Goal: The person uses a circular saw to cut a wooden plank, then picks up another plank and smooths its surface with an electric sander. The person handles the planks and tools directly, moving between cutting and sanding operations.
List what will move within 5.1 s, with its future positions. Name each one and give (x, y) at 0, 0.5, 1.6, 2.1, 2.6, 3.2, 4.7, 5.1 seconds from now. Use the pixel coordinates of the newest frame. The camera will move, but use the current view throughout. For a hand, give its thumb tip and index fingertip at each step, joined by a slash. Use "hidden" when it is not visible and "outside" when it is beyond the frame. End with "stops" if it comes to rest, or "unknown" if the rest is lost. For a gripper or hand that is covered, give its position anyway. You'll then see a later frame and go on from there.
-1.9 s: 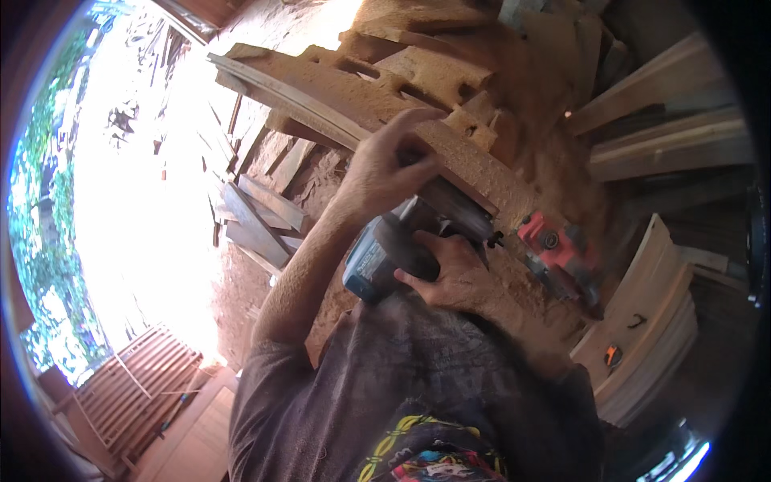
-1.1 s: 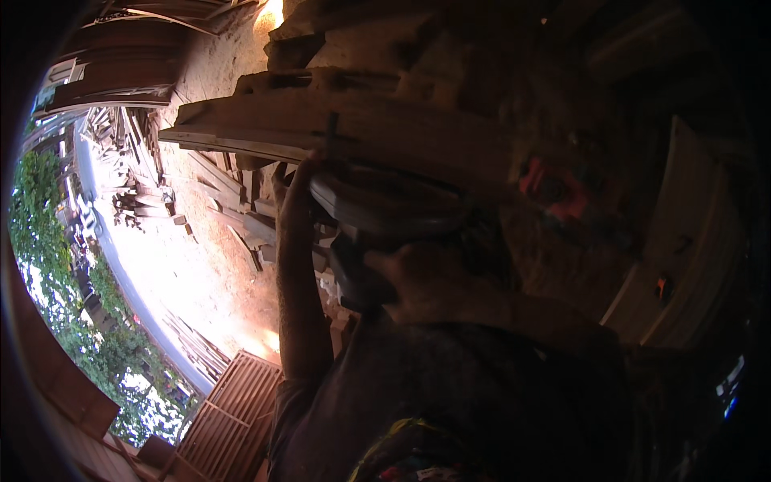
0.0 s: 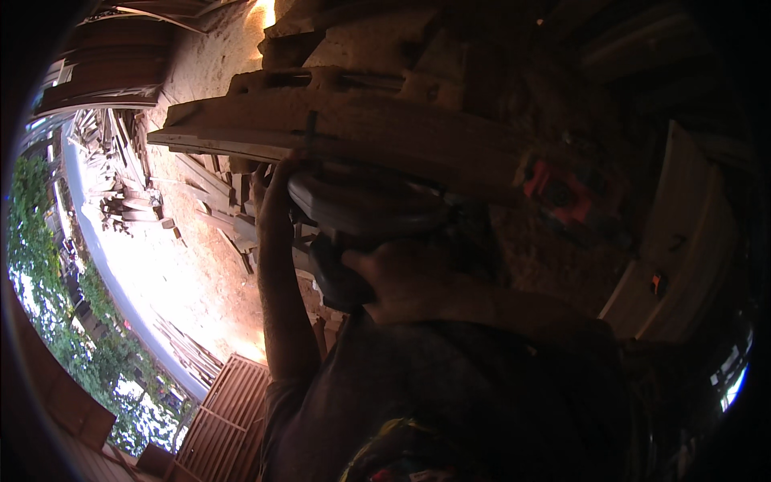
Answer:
teal circular saw with wooden guide: (355, 221) (336, 217) (307, 203) (286, 197) (264, 190) (245, 182) (225, 177) (218, 174)
left hand: (283, 154)/(291, 156) (270, 154)/(276, 155) (252, 145)/(248, 152) (234, 141)/(240, 147) (215, 131)/(234, 142) (203, 131)/(220, 144) (205, 158)/(196, 145) (202, 159)/(192, 143)
right hand: (367, 306)/(351, 266) (344, 293)/(330, 262) (311, 273)/(300, 247) (288, 266)/(277, 229) (258, 250)/(251, 221) (235, 237)/(235, 214) (213, 221)/(206, 205) (203, 219)/(197, 202)

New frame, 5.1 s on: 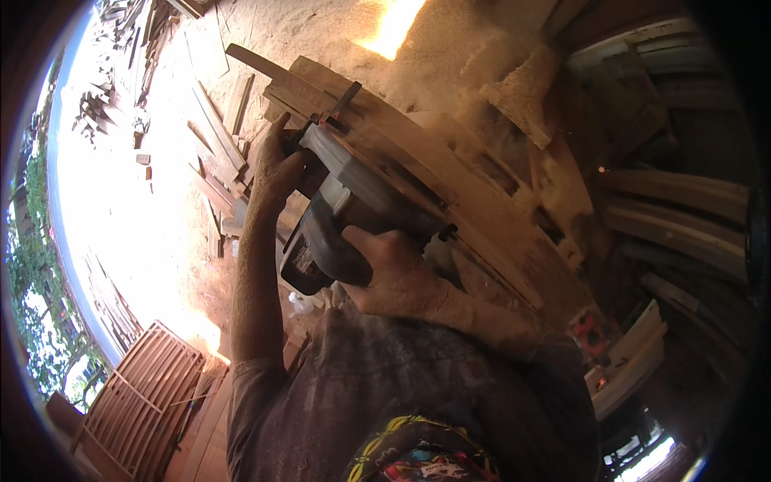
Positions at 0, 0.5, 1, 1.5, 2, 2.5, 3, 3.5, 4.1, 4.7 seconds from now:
teal circular saw with wooden guide: (352, 205) (329, 191) (313, 177) (294, 162) (279, 152) (269, 148) (255, 135) (239, 144) (485, 282) (593, 342)
left hand: (304, 153)/(288, 116) (290, 144)/(275, 107) (280, 127)/(268, 98) (263, 113)/(267, 96) (246, 113)/(258, 92) (239, 109)/(250, 89) (224, 99)/(239, 82) (183, 98)/(169, 55) (329, 155)/(323, 102) (445, 247)/(455, 211)
right hand: (344, 273)/(344, 248) (318, 274)/(324, 235) (296, 251)/(300, 218) (273, 232)/(276, 202) (252, 217)/(258, 191) (239, 209)/(246, 184) (216, 182)/(227, 165) (237, 217)/(229, 194) (473, 326)/(488, 299) (580, 361)/(588, 352)

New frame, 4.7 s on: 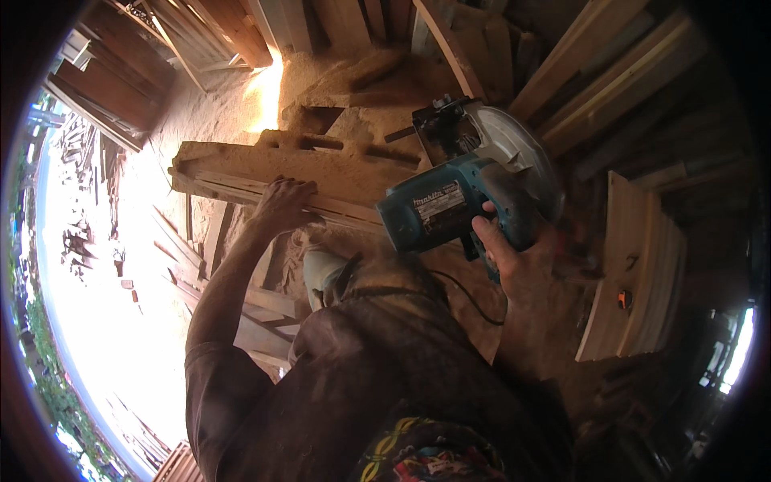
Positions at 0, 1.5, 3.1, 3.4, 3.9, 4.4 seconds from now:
teal circular saw with wooden guide: (472, 187) (487, 214) (400, 232) (396, 230) (420, 250) (401, 256)
pale wooden plank: (307, 207) (327, 216) (314, 190) stops
left hand: (319, 225)/(311, 192) (376, 221)/(353, 209) (501, 242)/(502, 217) (489, 235)/(487, 220) (396, 179)/(358, 150) (348, 184)/(308, 195)
right hand: (478, 220)/(487, 207) (512, 231)/(515, 216) (437, 298)/(425, 261) (432, 304)/(416, 270) (426, 300)/(419, 274) (420, 319)/(408, 289)

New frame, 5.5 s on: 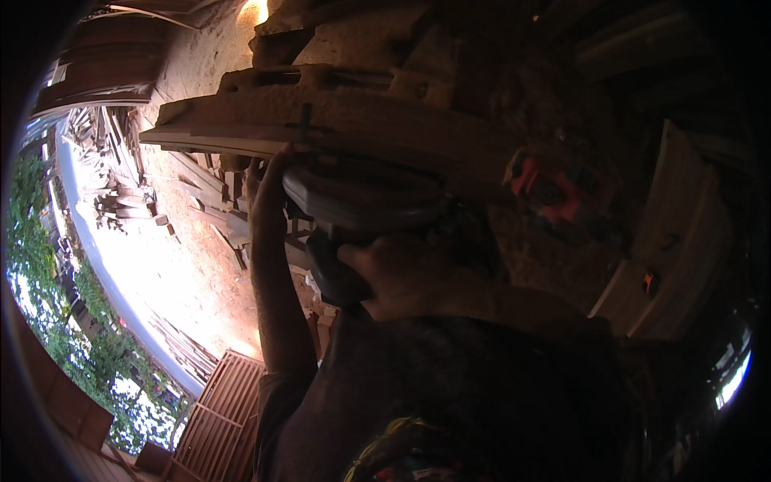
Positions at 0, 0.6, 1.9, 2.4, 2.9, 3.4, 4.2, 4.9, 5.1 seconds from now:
teal circular saw with wooden guide: (352, 217) (328, 209) (273, 193) (255, 180) (234, 177) (218, 174) (202, 167) (179, 164) (169, 162)
left hand: (283, 148)/(281, 146) (259, 145)/(271, 144) (220, 133)/(235, 138) (207, 125)/(221, 135) (195, 128)/(209, 140) (185, 129)/(199, 136) (174, 149)/(178, 140) (170, 152)/(169, 132) (161, 150)/(163, 136)
right hand: (364, 298)/(351, 265) (342, 292)/(329, 260) (266, 258)/(268, 233) (244, 237)/(242, 213) (227, 229)/(223, 206) (215, 221)/(211, 203) (192, 213)/(188, 197) (163, 205)/(162, 190) (152, 202)/(152, 187)

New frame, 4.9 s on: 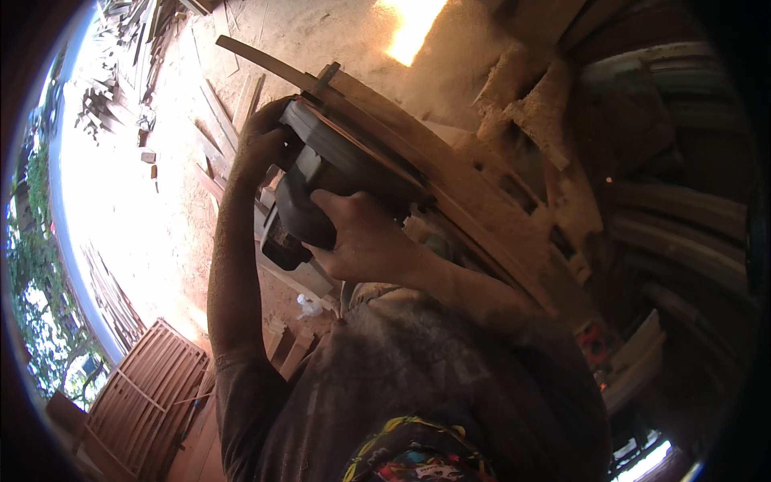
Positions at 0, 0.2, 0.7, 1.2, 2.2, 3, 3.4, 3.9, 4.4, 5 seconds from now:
teal circular saw with wooden guide: (328, 175) (308, 161) (281, 139) (289, 146) (408, 340) (430, 335) (390, 324) (383, 301) stops
left hand: (291, 132)/(298, 99) (276, 118)/(281, 95) (246, 100)/(252, 78) (236, 94)/(222, 53) (375, 338)/(351, 327) (464, 352)/(449, 356) (459, 354)/(442, 358) (459, 357)/(447, 360) (456, 354)/(441, 358) (442, 331)/(432, 329)
right hand: (308, 241)/(311, 214) (282, 222)/(288, 194) (246, 189)/(254, 167) (287, 219)/(286, 193) (424, 379)/(414, 368) (442, 338)/(438, 325) (403, 327)/(395, 318) (402, 303)/(392, 295) (407, 311)/(404, 303) (449, 264)/(439, 252)

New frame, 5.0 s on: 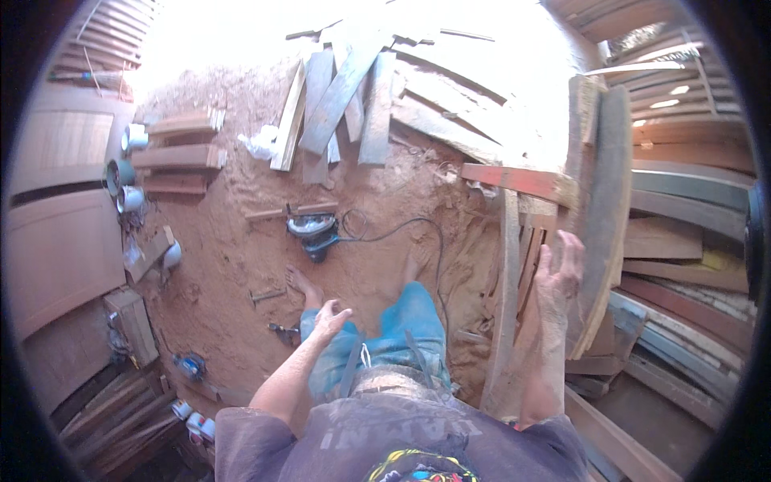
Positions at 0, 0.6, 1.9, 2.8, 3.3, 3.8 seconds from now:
pale wooden plank: (581, 181) (581, 181) (581, 181) (555, 222) (539, 297) (537, 280)
thin weathered wood slab: (606, 217) (593, 239) (633, 52) hidden hidden hidden
left hand: (352, 312)/(336, 301) (380, 292)/(367, 282) (378, 269)/(375, 266) (389, 254)/(384, 246) (330, 250)/(331, 247) (365, 270)/(364, 265)
right hand: (543, 249)/(560, 231) (570, 293)/(602, 268) (635, 198)/(650, 159) (500, 324)/(548, 315) (514, 402)/(501, 348) (489, 382)/(478, 339)

